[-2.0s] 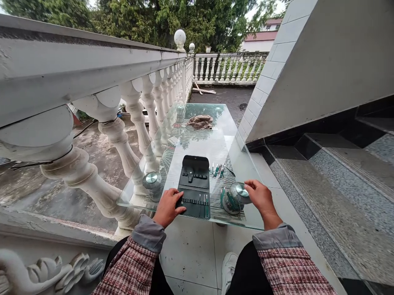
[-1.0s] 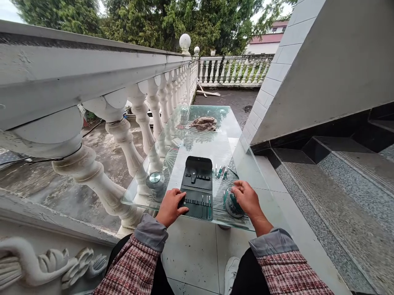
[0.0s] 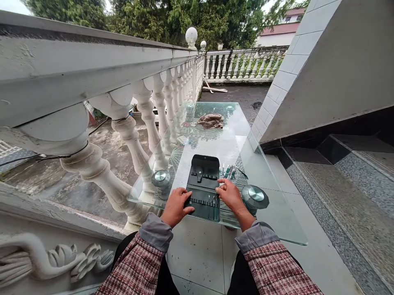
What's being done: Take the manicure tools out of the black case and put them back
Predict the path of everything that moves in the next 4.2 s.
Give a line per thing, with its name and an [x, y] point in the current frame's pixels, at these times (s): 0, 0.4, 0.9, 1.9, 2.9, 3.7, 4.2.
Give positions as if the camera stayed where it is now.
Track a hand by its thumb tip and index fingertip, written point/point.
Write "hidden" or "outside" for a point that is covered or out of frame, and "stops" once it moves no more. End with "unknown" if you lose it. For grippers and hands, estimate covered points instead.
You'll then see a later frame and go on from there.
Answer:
slim green-handled manicure tool: [217, 191] [215, 190] [215, 192] [211, 198] [211, 201] [211, 205] [211, 205]
right hand: [217, 188]/[217, 183] [216, 188]/[214, 182] [215, 189]/[214, 184] [214, 194]/[209, 188] [213, 192]/[210, 186] [218, 210]/[214, 212] [213, 225]/[209, 215]

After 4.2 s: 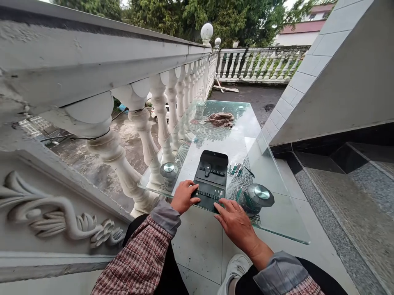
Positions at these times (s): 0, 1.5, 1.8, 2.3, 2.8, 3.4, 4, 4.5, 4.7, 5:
green manicure tool with flat steel tip: hidden hidden hidden hidden [230, 211] [239, 206] [249, 196] stops
left hand: [198, 200]/[199, 186] [199, 200]/[198, 187] [199, 200]/[198, 187] [199, 200]/[199, 187] [200, 200]/[199, 187] [199, 199]/[199, 187] [199, 198]/[199, 187] [201, 200]/[200, 189] [201, 203]/[200, 191] [202, 206]/[200, 194]
right hand: [217, 214]/[214, 205] [217, 219]/[216, 207] [218, 219]/[218, 208] [222, 216]/[220, 212] [226, 210]/[222, 205] [239, 207]/[237, 198] [251, 200]/[253, 202] [253, 201]/[252, 203] [255, 200]/[254, 205] [251, 199]/[248, 198]

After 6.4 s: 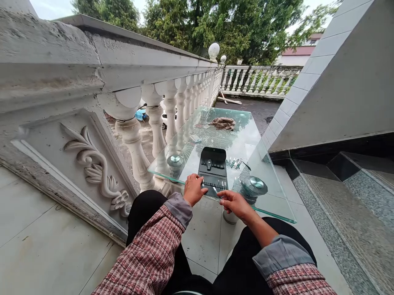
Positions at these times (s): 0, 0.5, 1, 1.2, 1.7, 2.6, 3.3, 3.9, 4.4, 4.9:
green manicure tool with flat steel tip: [216, 192] [213, 191] [212, 191] [210, 190] [210, 188] stops
slim green and steel manicure tool: hidden hidden hidden hidden hidden hidden hidden hidden [243, 197] [236, 186]
right hand: [219, 202]/[217, 197] [216, 200]/[214, 195] [214, 198]/[212, 194] [210, 199]/[209, 194] [211, 197]/[213, 191] [218, 188]/[218, 183] [251, 194]/[242, 188] [243, 192]/[241, 192] [243, 204]/[243, 202] [234, 189]/[236, 190]

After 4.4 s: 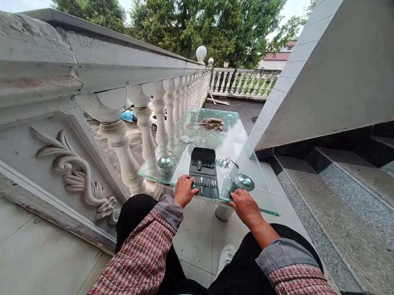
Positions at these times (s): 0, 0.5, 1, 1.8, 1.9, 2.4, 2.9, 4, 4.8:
slim green and steel manicure tool: [232, 196] [225, 185] [209, 176] [206, 178] [206, 178] [204, 182] [203, 186] stops
right hand: [232, 202]/[232, 200] [223, 188]/[225, 189] [207, 178]/[210, 169] [207, 177]/[207, 171] [207, 177]/[207, 172] [207, 178]/[206, 181] [210, 183]/[203, 181] [228, 185]/[225, 180] [231, 187]/[227, 184]

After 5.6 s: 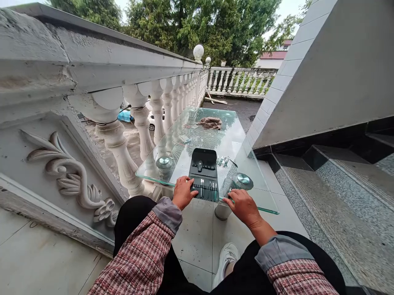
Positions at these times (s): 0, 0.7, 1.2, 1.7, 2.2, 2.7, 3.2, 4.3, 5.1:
slim green and steel manicure tool: [229, 197] [229, 194] [218, 177] [208, 178] [207, 180] [205, 185] [205, 189] stops
right hand: [225, 198]/[227, 198] [234, 199]/[226, 188] [214, 179]/[216, 171] [208, 177]/[210, 169] [209, 176]/[207, 173] [210, 180]/[205, 180] [211, 184]/[206, 178] [235, 194]/[233, 189] [228, 200]/[229, 197]

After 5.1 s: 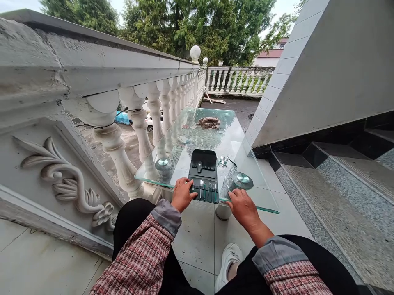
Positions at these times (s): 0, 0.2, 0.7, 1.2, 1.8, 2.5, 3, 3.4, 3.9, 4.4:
thin dark green manicure tool: [230, 195] [230, 193] [238, 186] [246, 168] [215, 173] [210, 177] [209, 179] [206, 184] [205, 188] [205, 189]
right hand: [228, 201]/[229, 198] [234, 201]/[230, 202] [242, 192]/[238, 182] [243, 169]/[243, 170] [212, 175]/[212, 167] [209, 178]/[209, 170] [209, 177]/[210, 172] [207, 178]/[207, 177] [207, 180]/[206, 181] [210, 183]/[205, 179]

